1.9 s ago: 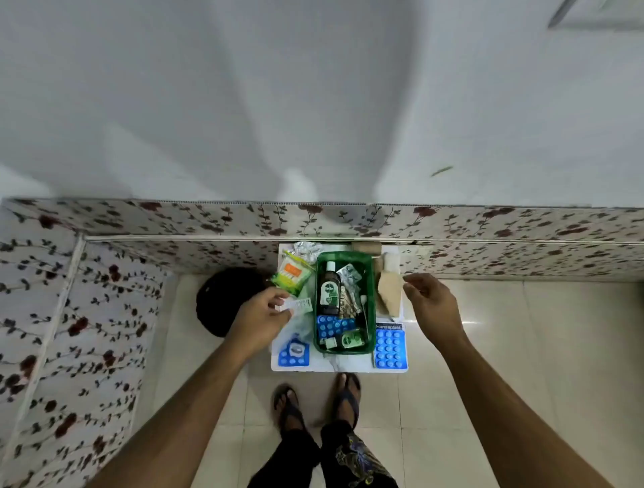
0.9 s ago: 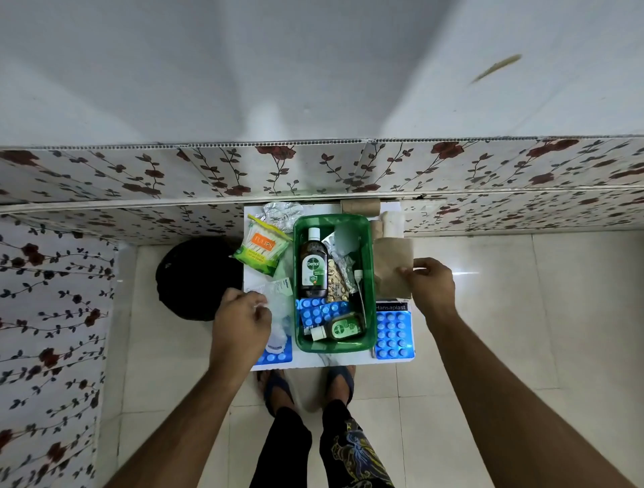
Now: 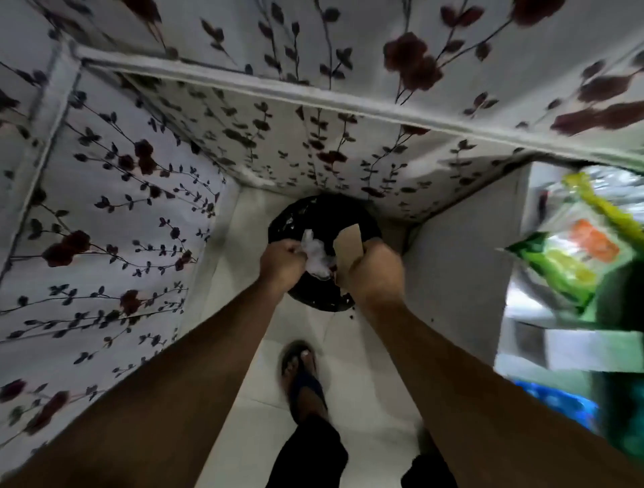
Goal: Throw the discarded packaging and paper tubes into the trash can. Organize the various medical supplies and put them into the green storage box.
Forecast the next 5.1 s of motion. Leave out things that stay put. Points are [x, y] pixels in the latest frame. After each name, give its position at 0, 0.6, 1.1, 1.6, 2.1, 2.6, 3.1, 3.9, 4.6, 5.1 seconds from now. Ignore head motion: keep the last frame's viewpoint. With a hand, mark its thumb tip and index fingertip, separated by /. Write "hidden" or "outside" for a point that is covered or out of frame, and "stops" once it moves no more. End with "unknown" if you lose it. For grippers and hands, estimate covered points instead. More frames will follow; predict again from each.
small white medicine carton: [589, 350] [589, 350] [567, 346] [586, 353] outside outside stops
small Vaseline jar: [597, 472] [597, 472] [597, 472] [597, 472] [597, 472] [597, 472] [597, 472] [561, 453] hidden hidden
left hand: [307, 255]/[310, 250] [345, 282]/[350, 276] [588, 386]/[561, 317] [607, 400]/[597, 367] outside outside [642, 302]/outside [576, 480]/[581, 420] outside [581, 376]/[621, 368]
right hand: [346, 248]/[357, 256] [424, 280]/[412, 261] outside outside outside outside outside outside outside outside

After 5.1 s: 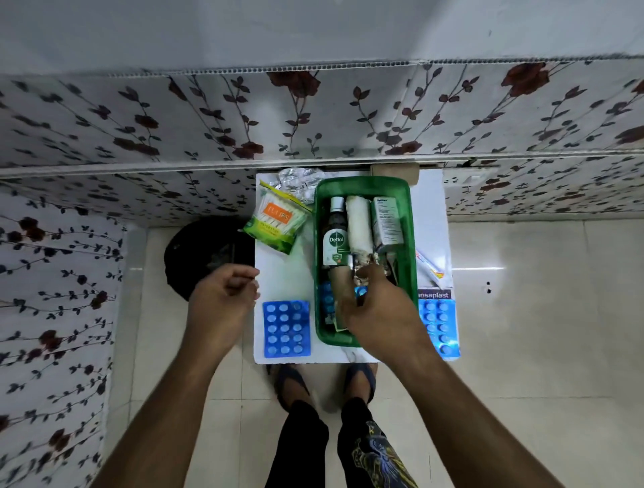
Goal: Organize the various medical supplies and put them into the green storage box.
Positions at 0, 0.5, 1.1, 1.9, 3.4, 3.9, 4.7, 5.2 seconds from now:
brown bandage roll: [342, 290] [328, 300] stops
blue pill blister pack: [287, 328] [287, 328] [283, 329] [376, 292] [379, 306] stops
white ointment tube: [431, 267] [431, 267] [426, 260] [455, 236] [322, 226] stops
green and yellow cotton swab packet: [277, 217] [277, 217] [277, 217] [277, 217] [279, 213] [280, 215] [367, 221] [359, 224]
brown bandage roll: [394, 172] [394, 172] [394, 172] [394, 172] [392, 171] [388, 172] [457, 210] [391, 267]
left hand: [251, 285]/[260, 274] [264, 310]/[267, 300] [287, 332]/[268, 307] [368, 280]/[370, 254] [291, 237]/[263, 199] [289, 243]/[259, 207] [356, 239]/[366, 186] [342, 214]/[344, 187]
right hand: [343, 280]/[354, 281] [331, 296]/[340, 290] [416, 269]/[419, 256] [442, 240]/[456, 223] [417, 178]/[402, 163] [401, 184]/[400, 165] [454, 219]/[466, 207] [391, 265]/[397, 285]

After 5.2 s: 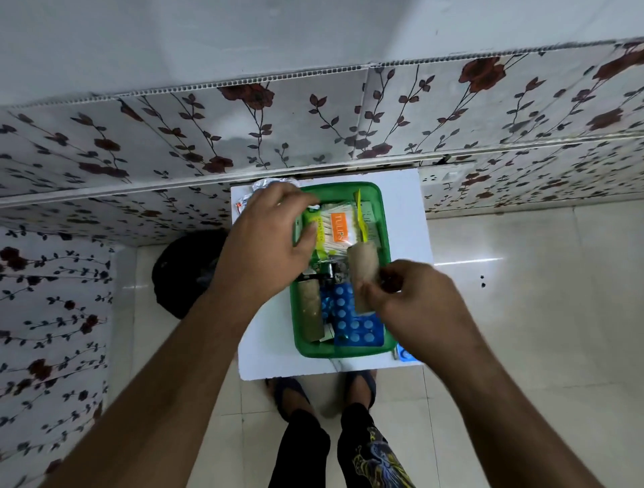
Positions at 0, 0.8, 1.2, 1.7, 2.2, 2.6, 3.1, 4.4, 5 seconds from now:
brown bandage roll: [363, 275] [328, 315] stops
silver foil pill strip: [260, 190] [260, 190] [261, 200] [263, 195] [324, 217] [356, 266] [376, 302] hidden [371, 263]
blue pill blister pack: [406, 353] [416, 336] [420, 330] [418, 329] [422, 332] [434, 316] [438, 301] [360, 303] [354, 305]
Hansaplast plaster packet: [414, 295] [414, 295] [414, 295] [414, 295] [414, 295] [414, 295] [414, 295] [414, 295] [415, 311]
left hand: [312, 224]/[312, 196] [246, 277]/[253, 260] [269, 217]/[243, 201] [251, 212]/[240, 202] [290, 213]/[299, 195] [334, 278]/[321, 257] [373, 293]/[358, 271] [257, 251]/[266, 249] [257, 265]/[268, 263]
right hand: [363, 273]/[373, 292] [351, 294]/[344, 264] [411, 322]/[437, 298] [412, 320]/[437, 300] [429, 319]/[439, 311] [447, 303]/[456, 300] [452, 289]/[458, 280] [368, 279]/[357, 266] [364, 329]/[357, 287]

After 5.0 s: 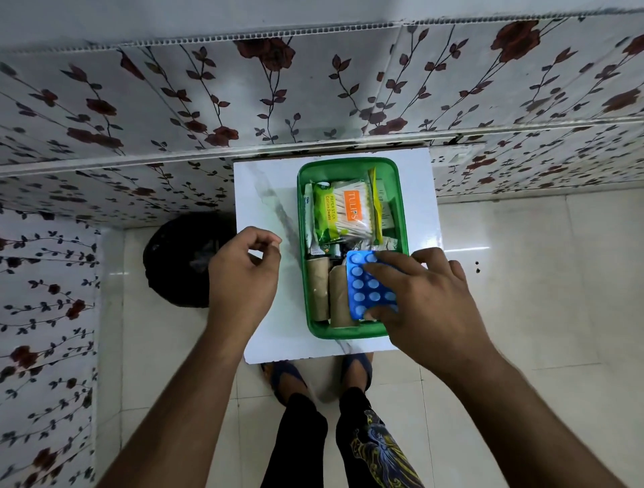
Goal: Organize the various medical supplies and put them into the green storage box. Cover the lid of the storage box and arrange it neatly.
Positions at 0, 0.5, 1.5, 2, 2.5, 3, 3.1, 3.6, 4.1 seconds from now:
blue pill blister pack: [372, 285] [386, 275] stops
Hansaplast plaster packet: [427, 293] [426, 305] [343, 201] [349, 210] [343, 209] stops
Hansaplast plaster packet: hidden hidden [439, 304] [423, 305] [465, 248] [344, 281] stops
green plastic storage box: [353, 248] [353, 248] [353, 248] [353, 248] [353, 248] [353, 248] [353, 248] [356, 250] [418, 237]
left hand: [270, 243]/[282, 241] [374, 220]/[384, 221] [340, 188]/[339, 153] [356, 233]/[332, 194] [278, 228]/[276, 207] [259, 255]/[261, 234] [262, 256]/[263, 235] [295, 250]/[302, 248] [325, 247]/[315, 260]
right hand: [380, 310]/[373, 267] [437, 302]/[455, 288] [460, 266]/[463, 259] [426, 304]/[450, 284] [479, 243]/[488, 239] [348, 294]/[350, 246] [341, 300]/[339, 254] [406, 255]/[403, 255] [482, 251]/[471, 263]

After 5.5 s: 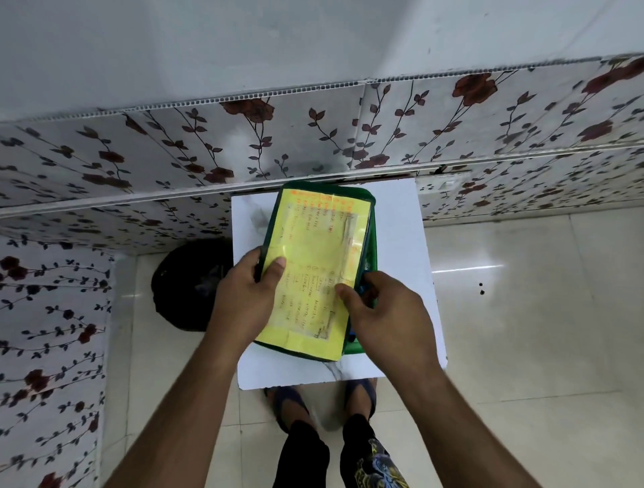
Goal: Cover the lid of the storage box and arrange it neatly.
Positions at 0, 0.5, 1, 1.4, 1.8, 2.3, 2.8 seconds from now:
green plastic storage box: [366, 272] [366, 272] [366, 272] [366, 272] [327, 270] [325, 275] [326, 276]
green lid with yellow label: [314, 272] [328, 270] stops
left hand: [282, 254]/[284, 248] [302, 270]/[289, 254] [292, 180]/[304, 186] [288, 178]/[300, 191] [316, 310]/[303, 278] [303, 339]/[296, 299] [298, 351]/[298, 317]
right hand: [348, 280]/[358, 289] [369, 286]/[373, 262] [369, 184]/[351, 201] [370, 181]/[354, 200] [345, 313]/[357, 276] [348, 337]/[362, 293] [353, 347]/[356, 306]

